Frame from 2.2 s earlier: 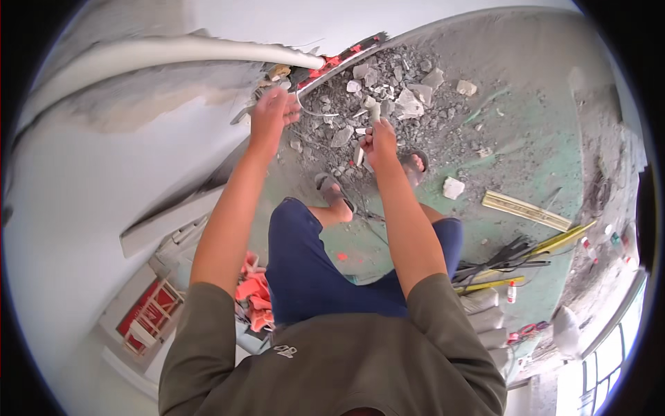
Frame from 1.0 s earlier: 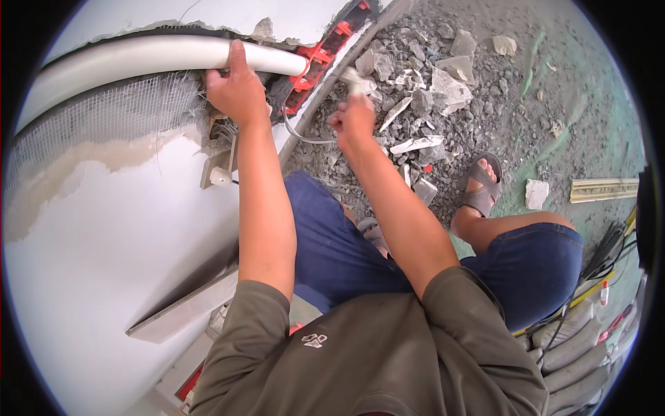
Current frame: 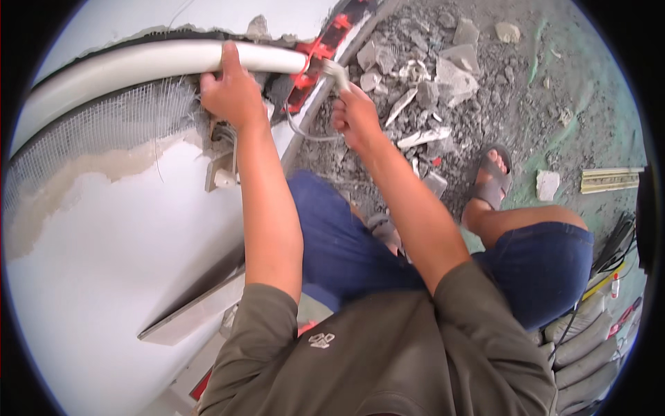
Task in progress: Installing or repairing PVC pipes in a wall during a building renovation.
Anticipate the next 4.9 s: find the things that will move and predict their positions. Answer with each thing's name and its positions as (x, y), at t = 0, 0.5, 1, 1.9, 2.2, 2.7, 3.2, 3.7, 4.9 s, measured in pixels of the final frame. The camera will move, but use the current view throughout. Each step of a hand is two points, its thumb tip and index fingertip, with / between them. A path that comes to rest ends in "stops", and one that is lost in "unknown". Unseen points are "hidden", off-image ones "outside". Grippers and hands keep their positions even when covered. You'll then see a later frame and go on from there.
short gray pipe with elbow fitting: (341, 80) (320, 84) (322, 80) (344, 82) (339, 88) (355, 92) (352, 85) (329, 81) (313, 87)
left hand: (231, 45)/(235, 55) (229, 45)/(233, 56) (228, 42)/(233, 53) (227, 46)/(232, 56) (224, 44)/(226, 53) (249, 43)/(244, 55) stops
right hand: (340, 91)/(335, 85) (336, 94)/(333, 91) (331, 88)/(329, 83) (340, 93)/(339, 88) (338, 93)/(336, 87) (332, 99)/(332, 94) (329, 94)/(327, 85) (328, 95)/(330, 89) (325, 99)/(327, 94)

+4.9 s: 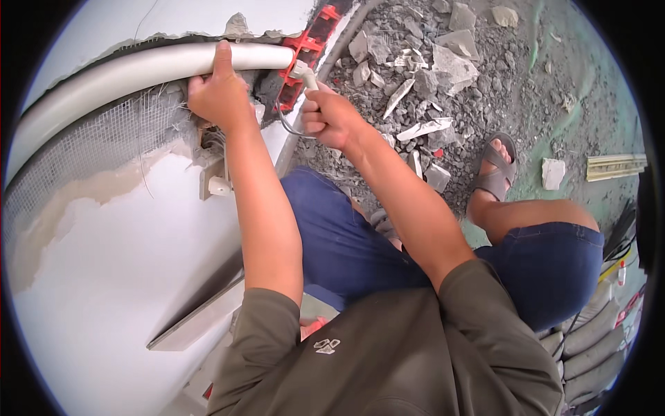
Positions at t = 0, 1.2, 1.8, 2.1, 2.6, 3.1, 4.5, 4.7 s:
short gray pipe with elbow fitting: (309, 80) (444, 41) (444, 41) hidden hidden hidden (441, 51) (438, 44)
long white PVC pipe with elbow: (146, 66) (111, 89) (105, 159) (92, 178) hidden hidden (110, 123) (105, 117)
left hand: (231, 42)/(229, 56) (241, 54)/(229, 62) unknown
right hand: (321, 93)/(323, 87) (333, 50)/(329, 54) (294, 62)/(290, 63) (298, 60)/(292, 61) outside unknown

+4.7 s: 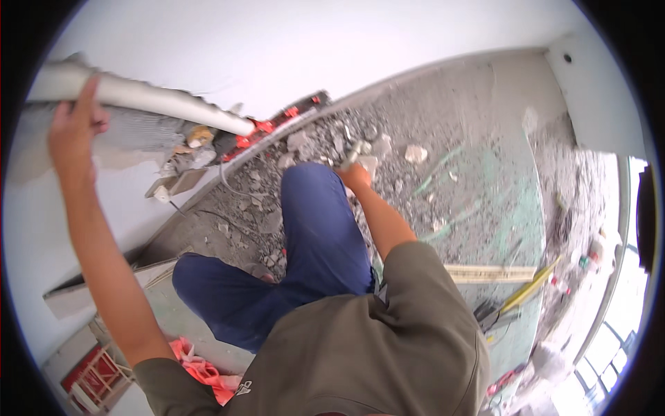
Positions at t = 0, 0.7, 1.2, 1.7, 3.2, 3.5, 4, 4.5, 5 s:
short gray pipe with elbow fitting: (352, 157) hidden hidden hidden hidden hidden (417, 142) (399, 223) hidden
long white PVC pipe with elbow: (125, 94) outside outside (111, 1) outside (112, 3) (121, 36) (123, 46) (155, 71)
thin metal tie wire: (225, 86) (225, 86) (225, 86) (225, 86) (225, 86) (225, 86) (225, 86) (225, 86) (219, 98)
left hand: (98, 79)/(97, 98) (132, 40)/(123, 56) (129, 40)/(124, 53) (129, 43)/(122, 59) (133, 39)/(129, 54) (134, 45)/(127, 58) (124, 41)/(119, 61) (117, 54)/(114, 74) (112, 44)/(100, 69)

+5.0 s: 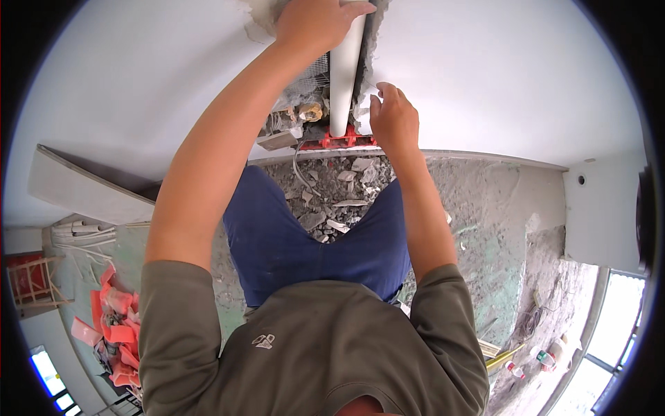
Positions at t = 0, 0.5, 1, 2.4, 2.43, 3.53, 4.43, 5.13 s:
long white PVC pipe with elbow: (348, 42) (341, 67) (348, 64) (350, 39) (351, 37) (346, 48) stops
thin metal tie wire: (369, 94) (349, 98) (335, 145) (336, 99) (336, 96) (346, 85) stops
left hand: (372, 2)/(330, 2) (390, 3)/(345, 2) (371, 5)/(333, 5) (367, 9)/(329, 1) (370, 8)/(330, 1) (373, 5)/(330, 2) stops
right hand: (376, 96)/(380, 86) (366, 104)/(358, 99) (347, 155)/(331, 144) (337, 99)/(323, 103) (335, 96)/(321, 100) (370, 93)/(366, 91) (355, 96)/(351, 85) (339, 91)/(351, 89)

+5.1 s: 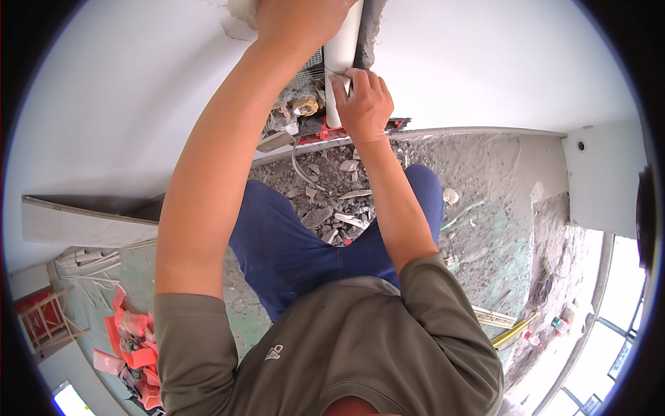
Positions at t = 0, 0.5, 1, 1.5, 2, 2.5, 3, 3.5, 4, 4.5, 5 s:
thin metal tie wire: (338, 73) (339, 75) (344, 76) (336, 73) (345, 76) (338, 75) (337, 76) (342, 76) (333, 92) (343, 76) (341, 88)
right hand: (335, 81)/(348, 77) (356, 83)/(343, 82) (329, 95)/(356, 108) (346, 86)/(335, 88) (356, 99)/(346, 95) (325, 101)/(318, 100) (344, 92)/(340, 87) (358, 95)/(344, 94) (324, 94)/(310, 96) (364, 92)/(364, 88) (348, 106)/(348, 99)

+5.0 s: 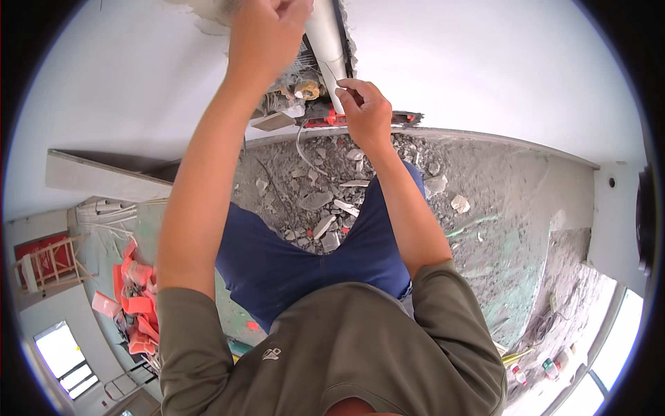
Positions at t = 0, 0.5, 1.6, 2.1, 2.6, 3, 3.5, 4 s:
thin metal tie wire: (335, 75) (335, 80) (333, 74) (340, 64) (341, 64) (345, 65) stops
left hand: outside (326, 70)/(331, 70) (318, 79)/(327, 76) (338, 66)/(341, 70) (334, 65)/(341, 76) (338, 63)/(346, 76) (344, 66)/(351, 72) (346, 66)/(348, 68)
right hand: (341, 93)/(342, 86) (336, 91)/(337, 87) (345, 65)/(350, 61) (350, 68)/(348, 67) (351, 69)/(350, 67) (357, 72)/(357, 70) (359, 65)/(359, 62) (360, 68)/(361, 63)

